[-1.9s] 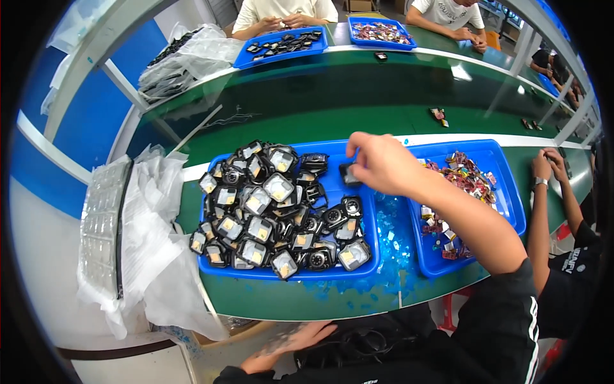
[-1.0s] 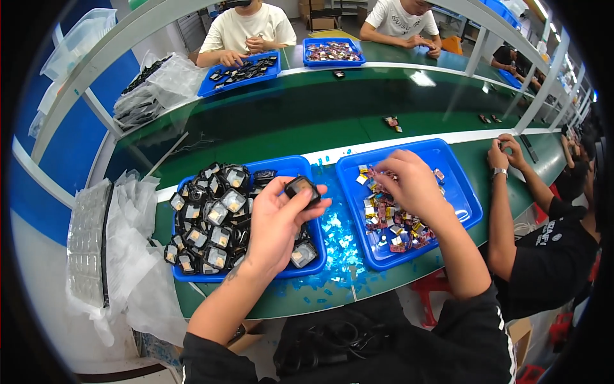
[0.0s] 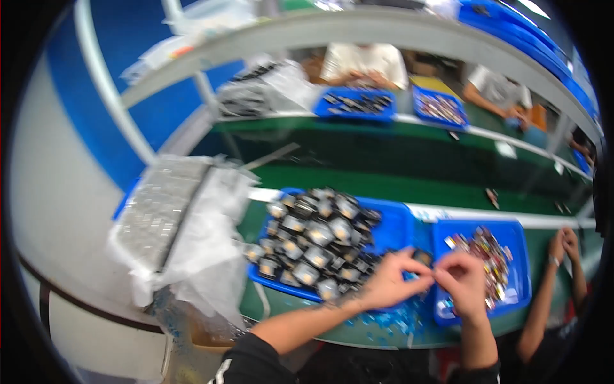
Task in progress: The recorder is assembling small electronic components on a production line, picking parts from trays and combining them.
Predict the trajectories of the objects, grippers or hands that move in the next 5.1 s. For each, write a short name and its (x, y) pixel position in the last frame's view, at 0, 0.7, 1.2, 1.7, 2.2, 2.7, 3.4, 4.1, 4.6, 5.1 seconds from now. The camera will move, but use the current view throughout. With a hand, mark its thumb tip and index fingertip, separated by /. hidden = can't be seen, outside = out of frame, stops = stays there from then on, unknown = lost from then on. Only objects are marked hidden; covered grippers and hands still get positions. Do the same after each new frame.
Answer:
black watch case: (420, 258) (406, 252) (415, 256) (423, 259) (428, 260) (428, 267) (421, 262) (420, 277) (426, 275) (429, 270)
red circuit board with battery: (435, 273) (423, 263) (435, 274) (425, 274) (425, 276) (425, 284) (430, 281) (437, 278) (436, 271) (434, 266)
left hand: (427, 284)/(430, 272) (421, 275)/(421, 270) (417, 261)/(426, 244) (418, 269)/(428, 246) (421, 273)/(433, 253) (421, 274)/(434, 252) (420, 279)/(433, 266) (429, 289)/(429, 287) (428, 288)/(433, 255) (424, 281)/(421, 244)
right hand: (435, 275)/(439, 270) (434, 275)/(434, 264) (442, 276)/(445, 265) (431, 270)/(433, 261) (430, 271)/(433, 265) (433, 270)/(449, 268) (434, 283)/(435, 274) (438, 290)/(444, 280) (435, 283)/(450, 271) (430, 276)/(441, 256)

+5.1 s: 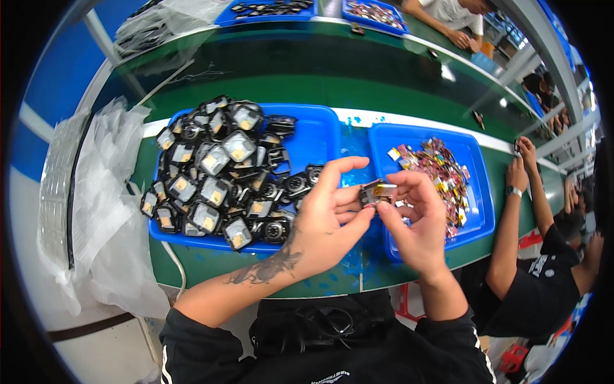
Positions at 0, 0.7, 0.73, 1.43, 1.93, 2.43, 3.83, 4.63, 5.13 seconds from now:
black watch case: (374, 194) (369, 90) (370, 91) (429, 101) stops
red circuit board with battery: (383, 192) (367, 89) (368, 89) (427, 97) stops
black watch case: hidden hidden hidden (313, 152) (346, 192) (357, 182) (358, 192) (378, 193) (382, 191)
red circuit board with battery: hidden hidden hidden hidden (467, 182) (418, 222) (381, 219) (373, 207) (373, 223)
left hand: (371, 212)/(361, 161) (393, 269)/(424, 284) (395, 271)/(425, 287) (317, 157)/(313, 131) (355, 190)/(349, 182) (383, 241)/(389, 204) (381, 214)/(384, 215) (371, 210)/(378, 181) (372, 213)/(377, 179)
right hand: (379, 204)/(390, 177) (356, 85)/(365, 73) (348, 79)/(356, 65) (322, 165)/(320, 149) (465, 189)/(467, 184) (426, 222)/(431, 211) (386, 208)/(380, 197) (379, 204)/(385, 197) (384, 206)/(389, 198)

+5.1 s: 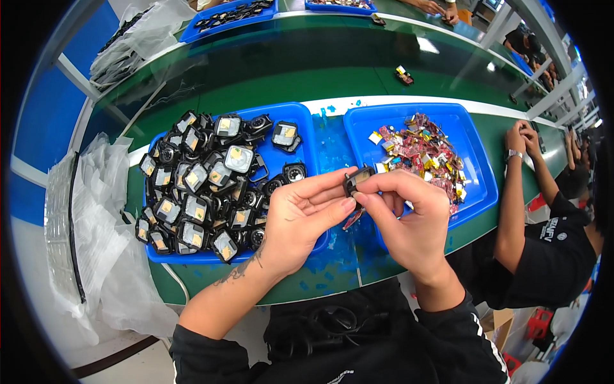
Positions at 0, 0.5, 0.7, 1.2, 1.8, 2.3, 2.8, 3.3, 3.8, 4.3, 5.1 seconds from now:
black watch case: (359, 180) (366, 185) (370, 189) (360, 176) (357, 197) (362, 207) (371, 196) (371, 203) (330, 84) (336, 78) (374, 76)
red circuit board with battery: (354, 216) (363, 215) (363, 219) (359, 216) (373, 216) (378, 225) (365, 212) (364, 213) (324, 85) (331, 76) (370, 72)
black watch case: (285, 134) (285, 134) (285, 134) (285, 134) (285, 134) (285, 134) (285, 134) (285, 134) (285, 134) (285, 134) (292, 150)
left hand: (351, 206)/(353, 169) (351, 211)/(355, 173) (351, 214)/(358, 176) (344, 193)/(338, 161) (355, 213)/(365, 199) (363, 227)/(370, 212) (365, 223)/(371, 192) (359, 222)/(372, 192) (352, 209)/(333, 159) (383, 251)/(405, 257) (259, 164)/(209, 136)
right hand: (364, 196)/(367, 187) (364, 198)/(369, 197) (368, 204)/(384, 205) (341, 236)/(362, 210) (387, 218)/(384, 199) (387, 222)/(390, 211) (376, 215)/(391, 198) (374, 209)/(392, 181) (338, 92)/(343, 67) (344, 78)/(347, 68) (299, 146)/(296, 133)

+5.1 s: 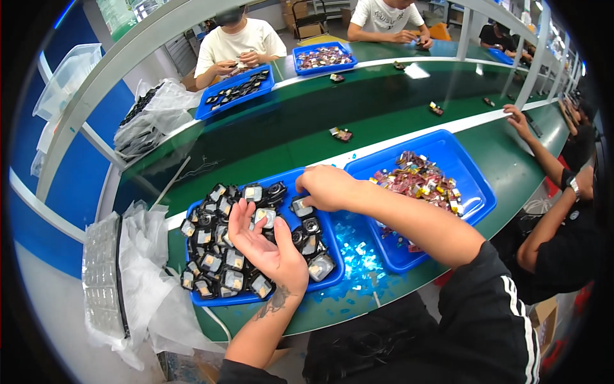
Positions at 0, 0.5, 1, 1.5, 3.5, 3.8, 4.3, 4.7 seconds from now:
black watch case: (302, 206) (312, 214) (331, 230) (348, 228) (336, 229) (344, 226) (351, 221) (354, 223)
red circuit board with battery: hidden hidden (392, 231) (385, 240) (364, 239) (371, 233) (355, 239) (358, 247)
left hand: (276, 221)/(236, 205) (312, 216)/(319, 210) (335, 226)/(333, 221) (377, 253)/(376, 236) (361, 246)/(359, 241) (352, 235)/(355, 214) (350, 237)/(351, 209) (353, 242)/(353, 212)
right hand: (307, 202)/(303, 193) (323, 204)/(321, 193) (401, 246)/(397, 238) (394, 235)/(398, 227) (371, 238)/(367, 232) (386, 231)/(385, 222) (361, 233)/(359, 224) (363, 232)/(360, 228)

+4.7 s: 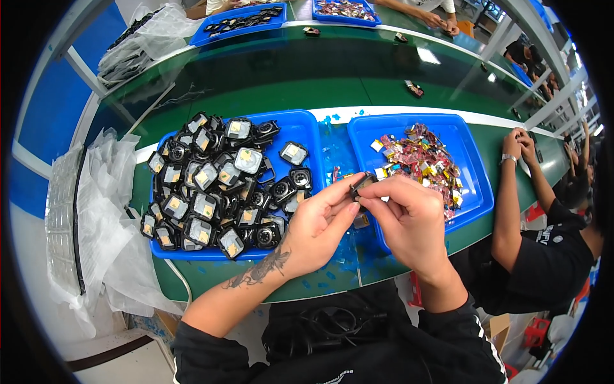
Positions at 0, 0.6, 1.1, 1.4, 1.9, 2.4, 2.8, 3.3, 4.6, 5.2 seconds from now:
black watch case: (363, 186) (368, 183) (366, 194) (362, 197) (367, 201) (372, 199) (358, 199) (341, 86) (359, 84) (359, 84)
red circuit board with battery: (361, 216) (383, 204) (382, 212) (379, 217) (372, 219) (370, 216) (359, 217) (337, 92) (352, 82) (352, 82)
red circuit board with battery: (337, 175) (337, 175) (337, 175) (337, 175) (337, 175) (337, 175) (337, 175) (337, 175) (355, 213) (367, 202)
left hand: (356, 209)/(361, 173) (353, 195)/(359, 158) (362, 216)/(374, 199) (359, 216)/(368, 203) (365, 225)/(372, 200) (363, 220)/(372, 188) (362, 215)/(371, 178) (372, 232)/(374, 200) (357, 202)/(359, 190) (361, 212)/(366, 202)
right hand: (370, 200)/(369, 194) (387, 211)/(391, 183) (381, 218)/(380, 208) (382, 213)/(384, 208) (374, 219)/(384, 205) (374, 209)/(392, 205) (372, 207)/(388, 195) (347, 93)/(353, 70) (360, 207)/(355, 202) (371, 200)/(374, 191)

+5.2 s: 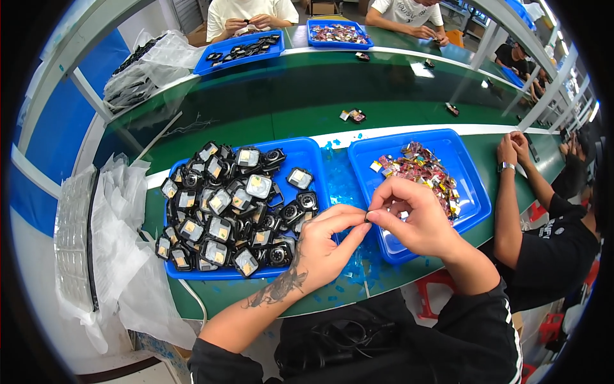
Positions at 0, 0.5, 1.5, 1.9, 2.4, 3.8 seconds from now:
black watch case: (299, 179) (299, 179) (299, 179) (299, 179) (299, 179) (359, 213)
red circuit board with battery: (368, 219) (366, 232) (376, 242) (413, 267) (411, 281) (366, 238)
left hand: (364, 228)/(368, 219) (364, 224)/(369, 219) (369, 230)/(372, 224) (267, 187)/(254, 187) (287, 175)/(289, 156) (351, 225)/(358, 204)
right hand: (373, 217)/(375, 208) (370, 210)/(375, 205) (383, 215)/(381, 213) (422, 252)/(417, 246) (419, 271)/(415, 264) (373, 226)/(372, 217)

